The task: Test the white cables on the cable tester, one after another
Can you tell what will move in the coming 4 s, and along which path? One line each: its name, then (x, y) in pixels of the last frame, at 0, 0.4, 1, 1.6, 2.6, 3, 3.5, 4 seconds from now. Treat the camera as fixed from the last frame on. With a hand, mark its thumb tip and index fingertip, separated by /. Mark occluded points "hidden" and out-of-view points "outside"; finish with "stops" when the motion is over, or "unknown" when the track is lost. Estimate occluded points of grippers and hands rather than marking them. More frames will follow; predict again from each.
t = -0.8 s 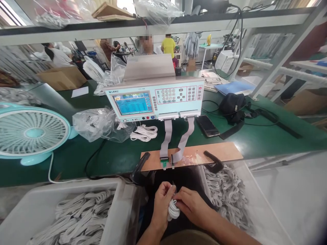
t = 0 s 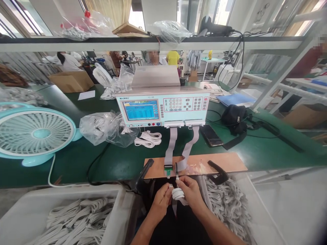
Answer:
coiled white cable: hidden hidden hidden hidden (187, 212) (183, 211) (176, 194) (179, 196)
left hand: (173, 188)/(173, 196) (171, 182)/(172, 192) (170, 180)/(171, 189) (171, 178)/(171, 186) (173, 200)/(175, 206) (184, 208)/(182, 204) (177, 194)/(177, 194) (174, 192)/(175, 187)
right hand: (177, 180)/(178, 186) (177, 178)/(177, 184) (177, 179)/(175, 185) (176, 182)/(175, 184) (198, 203)/(190, 200) (186, 211)/(181, 205) (182, 191)/(178, 191) (179, 182)/(179, 187)

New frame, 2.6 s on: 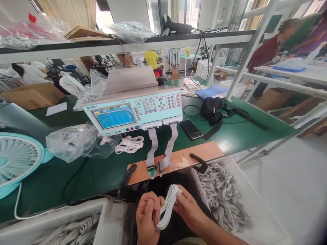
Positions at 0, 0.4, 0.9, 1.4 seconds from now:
coiled white cable: (168, 207) (166, 207) (159, 193) (162, 194)
left hand: (152, 200)/(156, 205) (166, 204)/(165, 200) (160, 192)/(160, 192) (156, 191)/(158, 187)
right hand: (178, 196)/(172, 195) (167, 207)/(164, 202) (165, 188)/(162, 189) (161, 180)/(163, 185)

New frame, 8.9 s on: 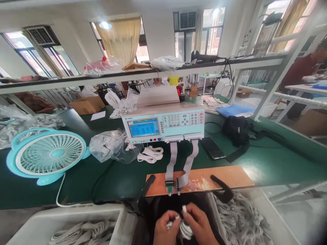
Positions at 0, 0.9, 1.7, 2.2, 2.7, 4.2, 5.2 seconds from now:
coiled white cable: (185, 229) (179, 220) (178, 217) (177, 215) (181, 224) hidden hidden
coiled white cable: hidden (163, 238) (169, 225) (168, 223) (169, 241) outside outside
right hand: (184, 215)/(184, 222) (178, 199)/(178, 204) (177, 201)/(175, 201) (176, 200)/(174, 200) (177, 201)/(178, 208) unknown

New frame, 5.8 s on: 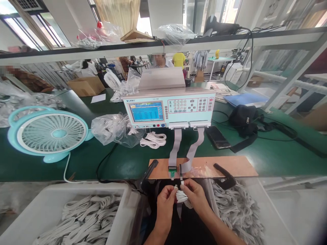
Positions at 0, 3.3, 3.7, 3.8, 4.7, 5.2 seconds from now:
coiled white cable: hidden hidden outside (156, 229) (190, 218) (196, 215)
coiled white cable: hidden hidden outside (142, 242) outside outside

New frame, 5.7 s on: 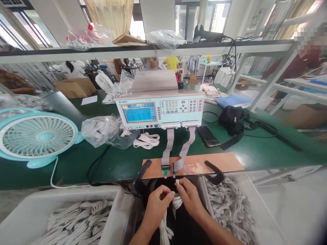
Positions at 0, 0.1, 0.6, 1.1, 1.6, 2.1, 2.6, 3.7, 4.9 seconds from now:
coiled white cable: (177, 201) (176, 200) (176, 197) (173, 197) (174, 197) (173, 195) (174, 190) hidden hidden
coiled white cable: (165, 230) (166, 226) (161, 226) (166, 217) (169, 217) (164, 203) (164, 196) (178, 236) (173, 198)
left hand: (174, 193)/(172, 198) (172, 190)/(171, 193) (169, 190)/(170, 190) (167, 181)/(168, 189) (168, 179)/(169, 186) (167, 179)/(169, 187) (167, 177)/(167, 186) (178, 186)/(182, 192) (171, 188)/(172, 190)
right hand: (178, 185)/(177, 191) (177, 184)/(176, 189) (173, 182)/(174, 187) (174, 180)/(173, 185) (174, 180)/(171, 183) (173, 179)/(170, 183) (174, 178)/(172, 183) (183, 241)/(175, 242) (174, 183)/(172, 187)

